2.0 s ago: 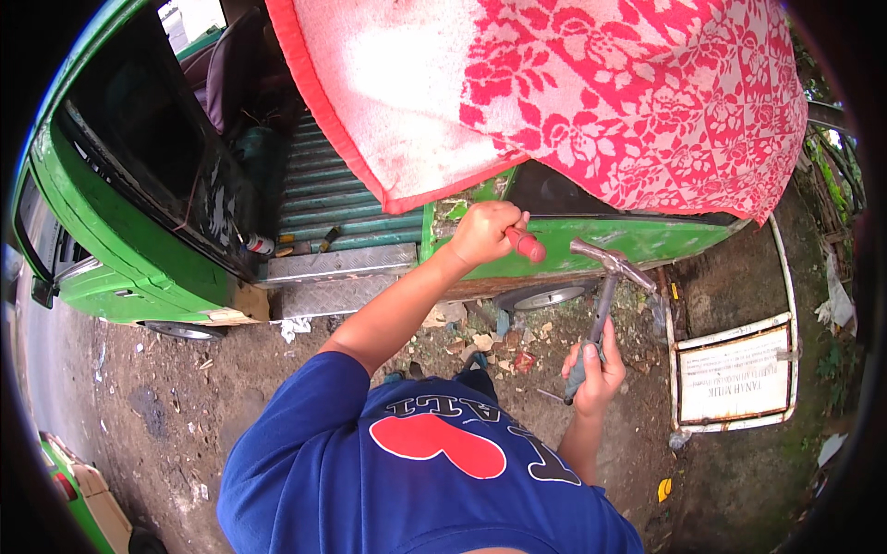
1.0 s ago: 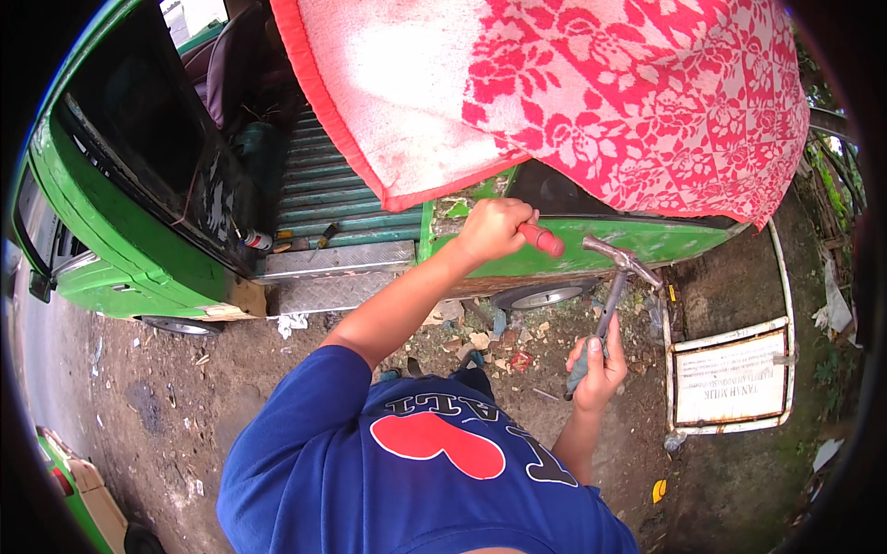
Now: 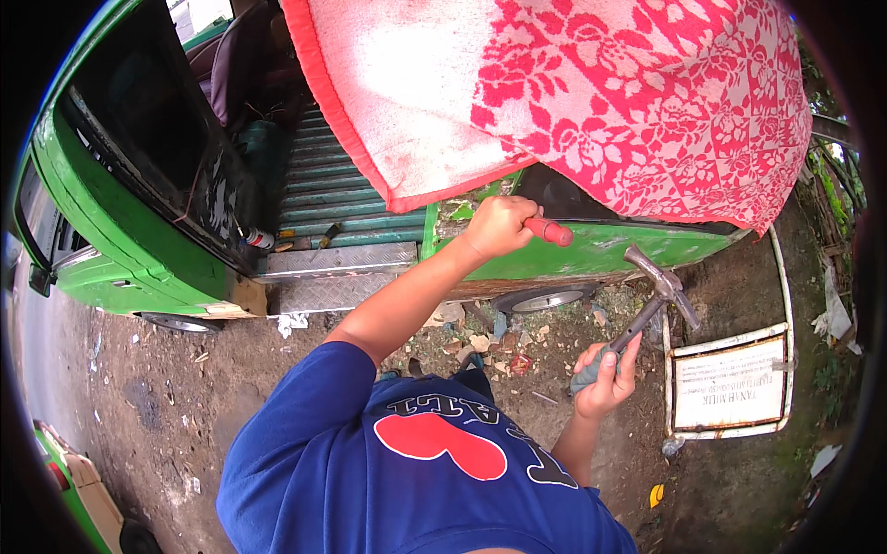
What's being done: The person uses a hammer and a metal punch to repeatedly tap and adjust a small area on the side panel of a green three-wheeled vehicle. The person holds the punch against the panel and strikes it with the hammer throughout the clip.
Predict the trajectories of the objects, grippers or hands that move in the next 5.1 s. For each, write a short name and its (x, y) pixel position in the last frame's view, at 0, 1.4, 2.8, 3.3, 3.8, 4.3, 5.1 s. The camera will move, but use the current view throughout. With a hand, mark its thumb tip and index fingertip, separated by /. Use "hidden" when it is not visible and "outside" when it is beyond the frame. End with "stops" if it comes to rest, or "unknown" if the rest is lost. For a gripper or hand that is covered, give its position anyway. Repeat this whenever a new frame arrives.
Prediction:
metal hammer with gray grip: (639, 323) (579, 300) (657, 318) (628, 299) (645, 317) (612, 297) (631, 297)
right hand: (605, 352)/(630, 325) (575, 336)/(587, 307) (615, 338)/(640, 309) (609, 335)/(627, 304) (608, 344)/(633, 314) (601, 336)/(617, 304) (614, 328)/(630, 298)

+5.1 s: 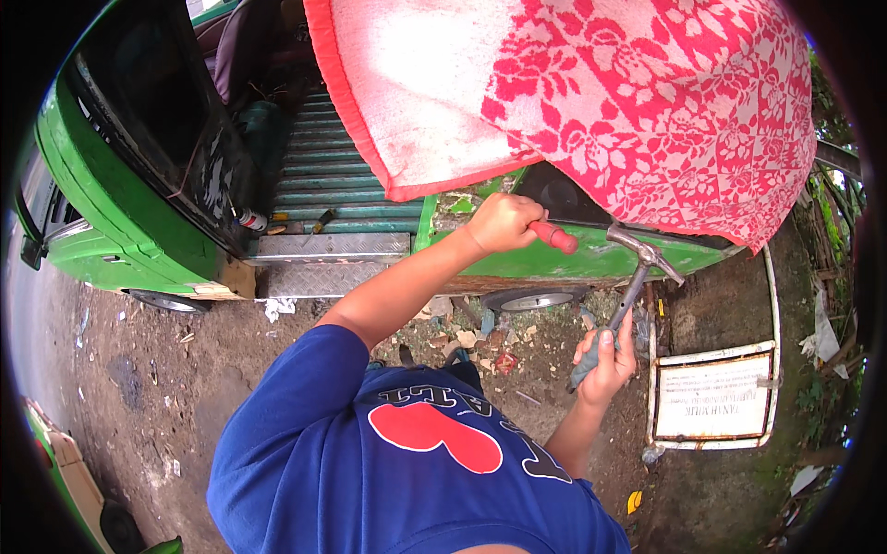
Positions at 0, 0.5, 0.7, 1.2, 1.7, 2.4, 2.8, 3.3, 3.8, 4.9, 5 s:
metal hammer with gray grip: (625, 303) (585, 296) (630, 327) (579, 317) (612, 313) (590, 313) (602, 314) (604, 312) (598, 303) (597, 287) (598, 286)
red-handled metal punch: (545, 233) (544, 239) (541, 231) (536, 246) (537, 238) (530, 238) (528, 250) (532, 242) (538, 226) (532, 213) (531, 213)
left hand: (539, 224)/(535, 222) (534, 228)/(535, 224) (531, 226)/(534, 219) (538, 229)/(526, 231) (529, 233)/(532, 227) (528, 228)/(523, 227) (527, 238)/(521, 237) (524, 233)/(526, 227) (537, 214)/(521, 218) (529, 214)/(529, 208) (526, 214)/(529, 206)
right hand: (607, 333)/(624, 304) (581, 341)/(601, 312) (593, 349)/(615, 318) (569, 345)/(583, 316) (593, 346)/(607, 318) (574, 349)/(587, 322) (586, 345)/(603, 317) (588, 348)/(607, 317) (587, 337)/(609, 309) (599, 322)/(613, 291) (596, 321)/(608, 291)

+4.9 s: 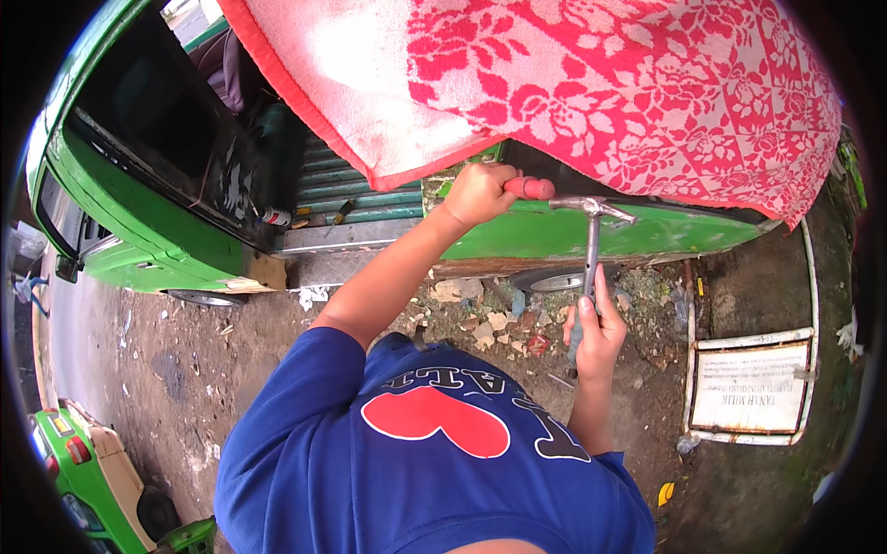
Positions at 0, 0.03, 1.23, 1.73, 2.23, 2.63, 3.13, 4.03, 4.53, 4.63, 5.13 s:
metal hammer with gray grip: (590, 263) (593, 263) (582, 265) (558, 277) (555, 286) (555, 289) (554, 296) (553, 290) (544, 288) (542, 296) (539, 285)
red-handled metal punch: (521, 187) (520, 186) (492, 243) (442, 268) (391, 280) (403, 270) (394, 264) (393, 254) (437, 245) (448, 234) (450, 212)
left hand: (518, 188)/(517, 182) (514, 188)/(517, 179) (506, 218)/(485, 223) (473, 242)/(465, 230) (417, 270)/(417, 263) (429, 251)/(431, 246) (426, 240)/(422, 234) (427, 231)/(420, 229) (461, 217)/(441, 221) (469, 208)/(445, 216) (468, 191)/(447, 206)
right hand: (593, 303)/(610, 268) (590, 302)/(605, 268) (573, 302)/(584, 267) (543, 315)/(547, 292) (551, 317)/(548, 298) (544, 319)/(545, 304) (542, 324)/(544, 309) (540, 319)/(543, 303) (539, 319)/(537, 300) (539, 324)/(537, 303) (541, 316)/(547, 284)

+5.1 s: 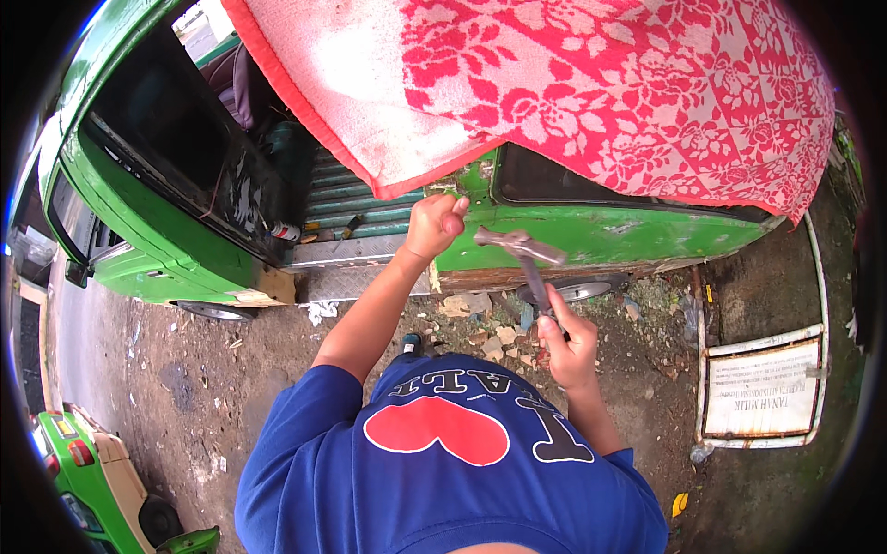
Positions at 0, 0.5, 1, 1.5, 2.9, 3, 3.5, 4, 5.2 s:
metal hammer with gray grip: (539, 288) (563, 293) (563, 295) (566, 298) (584, 295) (582, 300) (565, 294) (546, 295) (563, 287)
red-handled metal punch: (450, 222) (466, 260) (468, 270) (471, 261) (478, 231) (478, 239) (487, 237) (473, 237) (485, 246)
left hand: (467, 200)/(447, 216) (488, 240)/(465, 242) (490, 261)/(469, 255) (495, 260)/(480, 256) (484, 235)/(477, 232) (484, 238)/(479, 234) (490, 232)/(478, 230) (482, 231)/(469, 231) (493, 247)/(485, 238)
right hand: (542, 319)/(546, 287) (560, 324)/(553, 308) (559, 326)/(553, 311) (563, 326)/(557, 311) (569, 326)/(582, 293) (569, 328)/(582, 295) (559, 325)/(568, 293) (545, 319)/(550, 291) (559, 317)/(565, 287)

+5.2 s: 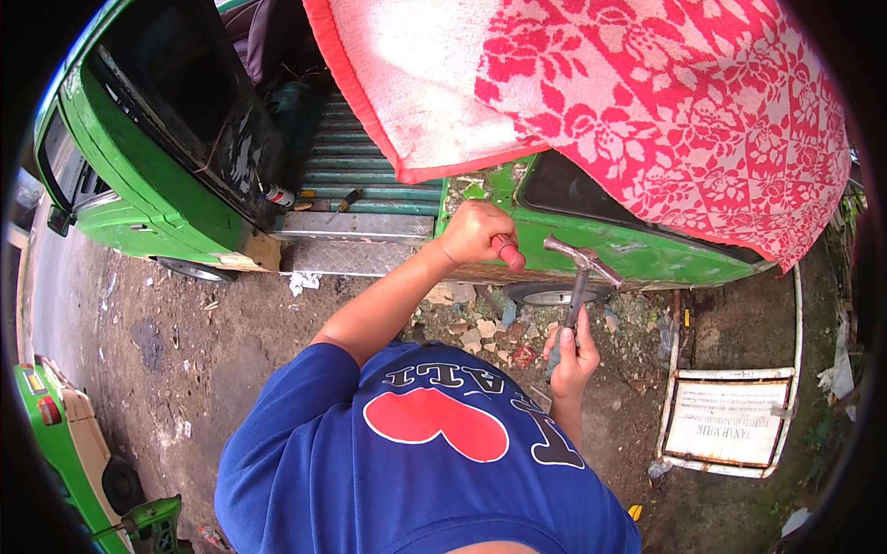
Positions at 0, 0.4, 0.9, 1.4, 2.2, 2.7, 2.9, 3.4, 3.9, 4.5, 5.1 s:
metal hammer with gray grip: (574, 302) (587, 307) (550, 284) (604, 291) (594, 297) (626, 316) (617, 309) (598, 306) (601, 324) (617, 303) (608, 300)
red-handled metal punch: (504, 249) (510, 227) (499, 207) (508, 248) (514, 247) (512, 246) (517, 249) (517, 246) (517, 235) (517, 246) (512, 240)
left hand: (512, 251)/(506, 241) (516, 229)/(508, 224) (508, 219)/(499, 216) (519, 252)/(507, 240) (520, 246)/(513, 239) (518, 244)/(511, 237) (523, 251)/(515, 243) (517, 244)/(513, 238) (516, 232)/(515, 228) (519, 245)/(514, 238) (517, 240)/(511, 234)
right hand: (567, 330)/(576, 302) (566, 338)/(584, 307) (558, 326)/(570, 296) (588, 322)/(605, 292) (581, 331)/(597, 301) (597, 346)/(615, 316) (599, 338)/(614, 309) (584, 339)/(597, 310) (572, 347)/(587, 319) (598, 333)/(613, 305) (592, 331)/(607, 304)

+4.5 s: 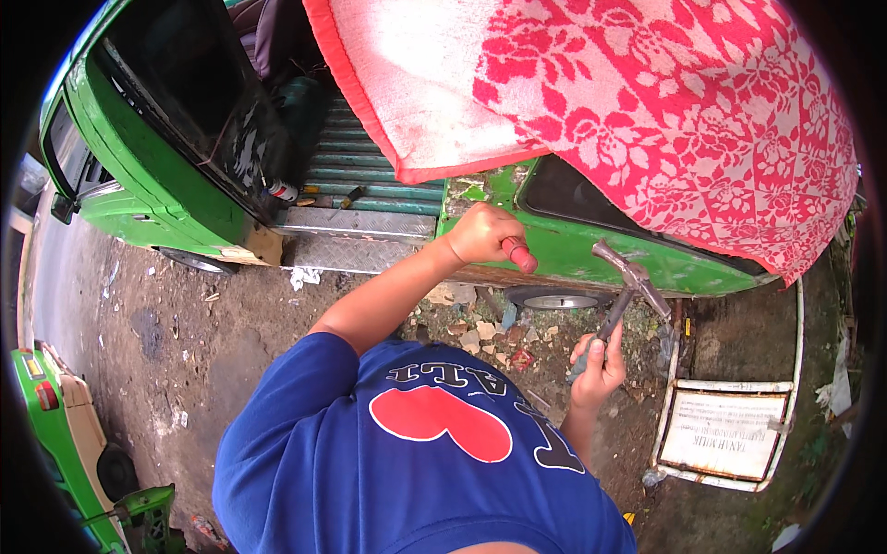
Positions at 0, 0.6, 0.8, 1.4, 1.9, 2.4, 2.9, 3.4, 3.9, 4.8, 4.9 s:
metal hammer with gray grip: (615, 313) (607, 309) (601, 306) (574, 293) (603, 302) (600, 310) (585, 310) (576, 313) (570, 331) (591, 340) (590, 340)
red-handled metal punch: (516, 251) (511, 244) (509, 241) (512, 215) (510, 243) (511, 237) (511, 255) (511, 255) (516, 256) stops
left hand: (517, 250)/(513, 242) (516, 244)/(510, 238) (518, 241)/(509, 236) (519, 218)/(508, 217) (518, 241)/(509, 236) (517, 236)/(508, 232) (515, 252)/(506, 246) stops
right hand: (595, 343)/(612, 314) (589, 341)/(605, 313) (586, 341)/(603, 312) (567, 329)/(583, 299) (584, 334)/(600, 305) (582, 343)/(599, 312) (571, 340)/(587, 310) (563, 343)/(578, 314) (556, 355)/(570, 329) (569, 357)/(589, 336) (560, 353)/(579, 331)

